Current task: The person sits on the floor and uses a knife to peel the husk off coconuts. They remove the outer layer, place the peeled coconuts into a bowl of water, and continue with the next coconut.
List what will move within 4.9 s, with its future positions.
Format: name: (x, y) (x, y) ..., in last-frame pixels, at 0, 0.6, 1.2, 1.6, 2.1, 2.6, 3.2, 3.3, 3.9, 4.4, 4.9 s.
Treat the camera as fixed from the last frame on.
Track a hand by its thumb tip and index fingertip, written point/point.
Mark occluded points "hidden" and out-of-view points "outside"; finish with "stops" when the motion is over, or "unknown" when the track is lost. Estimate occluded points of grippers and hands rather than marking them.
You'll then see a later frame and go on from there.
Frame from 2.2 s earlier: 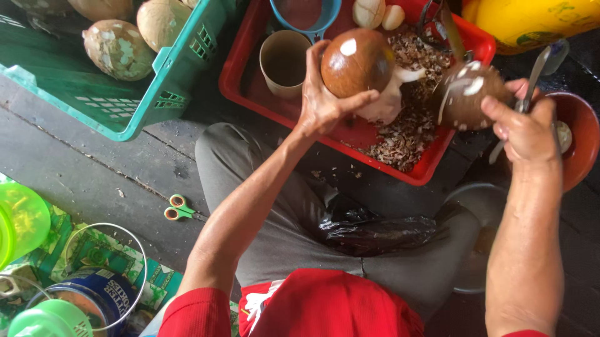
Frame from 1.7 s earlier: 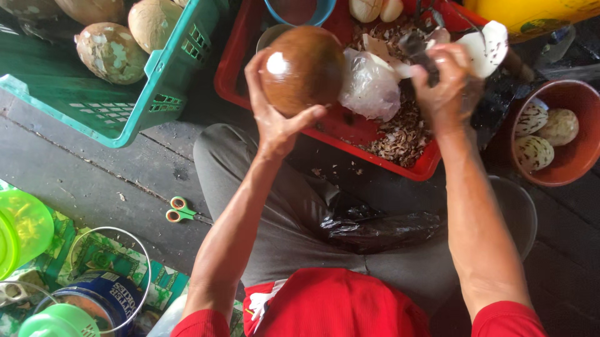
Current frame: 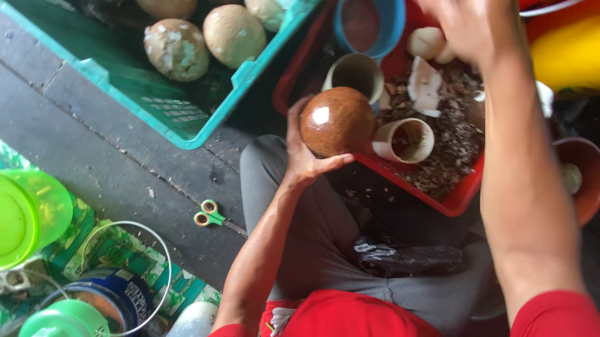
glossy brown coconut: (337, 123) (416, 139) (435, 141) (437, 142) (432, 143) (432, 143) (432, 143) (432, 143) (431, 137) (419, 132) (424, 136)
metal peeling knife: hidden (475, 200) (497, 139) (467, 143) (471, 196) (483, 225) (487, 174) (478, 142) (470, 129) (433, 125) (425, 122)
white piece of coconut flesh: (425, 86) (425, 86) (425, 86) (425, 86) (441, 93) (418, 88) (389, 98) stops
left hand: (353, 159)/(309, 96) (410, 171)/(430, 105) (439, 178)/(439, 104) (454, 176)/(436, 108) (452, 98)/(448, 85) (440, 81)/(435, 73) (416, 156)/(411, 144) (410, 162)/(405, 151) (444, 158)/(422, 107) (444, 152)/(430, 105) (448, 151)/(431, 111)
right hand: (417, 26)/(417, 18) (498, 171)/(476, 169) (478, 157)/(493, 144) (458, 150)/(469, 139) (478, 194)/(479, 184) (490, 224)/(492, 216) (492, 180)/(488, 168) (477, 162)/(477, 150) (468, 144)/(481, 132) (447, 140)/(447, 132) (428, 122)/(430, 119)

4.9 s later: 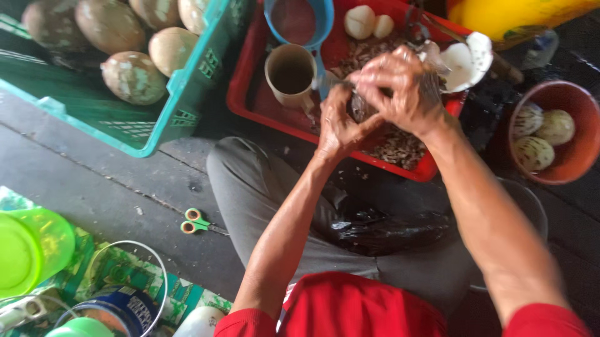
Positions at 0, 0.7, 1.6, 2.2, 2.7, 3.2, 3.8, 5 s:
glossy brown coconut: (361, 103) (361, 95) (362, 81) (371, 96) (362, 106) (364, 95) (361, 99) (367, 113)
metal peeling knife: (349, 85) (363, 64) (372, 51) (399, 84) (346, 100) (354, 88) (373, 80) (386, 100)
left hand: (382, 112)/(361, 77) (381, 108)/(355, 70) (384, 102)/(356, 64) (391, 119)/(356, 60) (387, 106)/(359, 67) (389, 106)/(360, 64) (386, 109)/(352, 65) (387, 134)/(364, 75)
right hand: (350, 85)/(354, 82) (361, 81)/(359, 76) (388, 75)/(383, 74) (405, 85)/(398, 81) (368, 91)/(367, 87) (379, 79)/(376, 75) (369, 94)/(367, 85) (400, 102)/(396, 101)

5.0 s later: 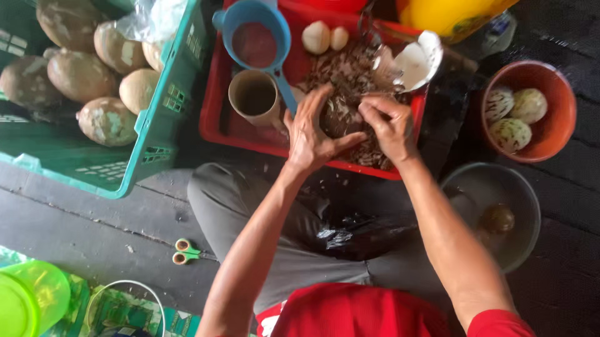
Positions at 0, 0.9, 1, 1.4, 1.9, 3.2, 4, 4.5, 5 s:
glossy brown coconut: (341, 116) (344, 99) (344, 108) (345, 100) (346, 106) (350, 102) (353, 104) (350, 109) (345, 112)
metal peeling knife: (356, 101) (357, 87) (357, 86) (358, 79) (362, 85) hidden hidden (373, 79) (380, 82)
left hand: (362, 133)/(331, 82) (363, 124)/(338, 85) (363, 122)/(336, 82) (361, 123)/(332, 84) (359, 127)/(332, 85) (364, 124)/(336, 85) (368, 120)/(335, 87) stops
right hand: (369, 102)/(366, 101) (352, 96)/(350, 94) (352, 92)/(350, 90) (355, 98)/(353, 98) (368, 94)/(364, 94) (370, 96)/(369, 93) (365, 88)/(364, 87) (368, 88)/(368, 87) (361, 98)/(359, 90)

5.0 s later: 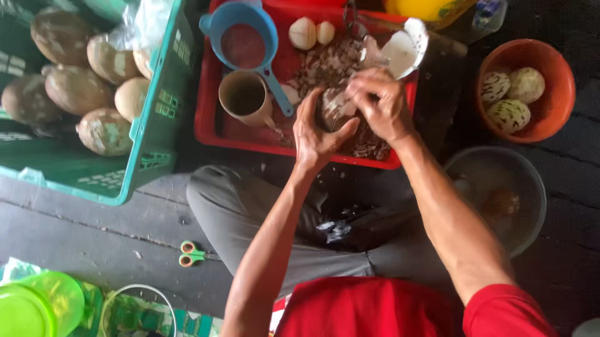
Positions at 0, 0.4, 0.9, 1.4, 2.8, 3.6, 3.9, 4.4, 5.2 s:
glossy brown coconut: (337, 108) (356, 103) (343, 113) (343, 109) (343, 117) (349, 108) (339, 112) (341, 108) (345, 106)
metal peeling knife: (371, 75) (377, 77) (334, 102) (340, 96) (361, 103) (376, 103) (337, 99) (341, 91) (347, 77)
left hand: (361, 113)/(326, 79) (367, 128)/(343, 75) (370, 126)/(341, 82) (365, 127)/(336, 81) (361, 135)/(316, 81) (368, 122)/(337, 90) (365, 119)/(338, 91) (364, 121)/(331, 92) (366, 116)/(338, 87)
right hand: (352, 92)/(350, 84) (382, 92)/(378, 95) (359, 103)/(358, 96) (351, 91)/(351, 87) (371, 110)/(373, 104) (388, 115)/(383, 110) (358, 105)/(356, 99) (344, 97)/(343, 90) (343, 88)/(342, 86)

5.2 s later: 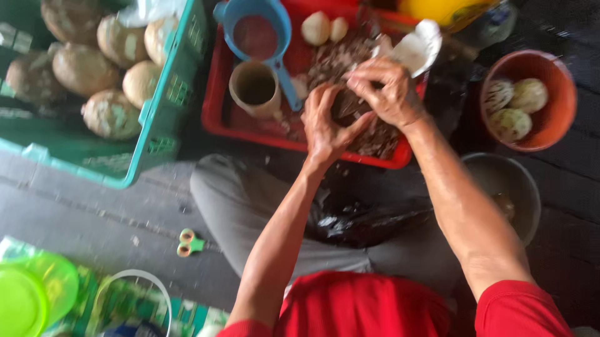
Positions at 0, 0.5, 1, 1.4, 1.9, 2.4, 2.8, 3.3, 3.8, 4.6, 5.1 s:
metal peeling knife: (352, 78) (365, 80) (377, 82) (374, 93) (349, 91) (357, 81) (348, 87) (356, 89) (365, 90) (371, 97) (386, 94)
left hand: (368, 116)/(342, 88) (369, 114)/(343, 86) (370, 119)/(338, 89) (356, 131)/(338, 93) (361, 125)/(341, 91) (362, 121)/(342, 85) (360, 121)/(340, 85) (359, 122)/(337, 89) (360, 122)/(336, 89) (362, 119)/(339, 86) (373, 132)/(347, 93)
right hand: (347, 88)/(346, 87) (350, 93)/(347, 86) (383, 89)/(378, 88) (377, 94)/(371, 90) (361, 102)/(359, 97) (355, 94)/(352, 91) (359, 93)/(356, 87) (354, 100)/(352, 94) (364, 102)/(365, 101) (377, 96)/(375, 92) (386, 109)/(384, 102)

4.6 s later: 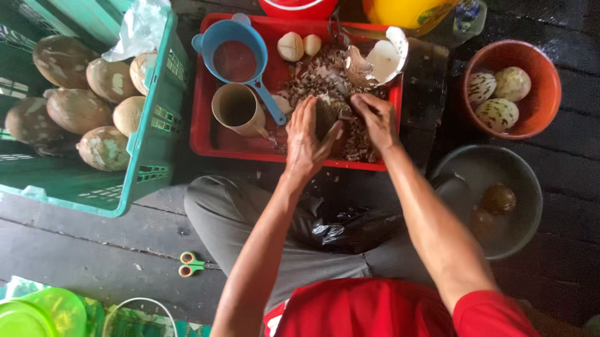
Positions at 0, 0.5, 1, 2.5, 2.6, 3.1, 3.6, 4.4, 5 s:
metal peeling knife: (352, 95) (366, 90) (343, 78) (352, 95) (349, 96) (353, 95) (319, 100) (340, 88) (361, 95)
left hand: (344, 118)/(317, 88) (355, 129)/(326, 94) (351, 123)/(326, 90) (347, 121)/(315, 90) (346, 123)/(313, 95) (355, 128)/(319, 89) (353, 125)/(327, 96) (349, 124)/(323, 96) (348, 124)/(316, 97)
right hand: (358, 93)/(356, 90) (367, 105)/(365, 98) (336, 91)/(335, 88) (355, 103)/(355, 96) (353, 103)/(354, 96) (355, 100)/(354, 95) (342, 102)/(338, 96) (342, 105)/(342, 102) (363, 101)/(361, 100)

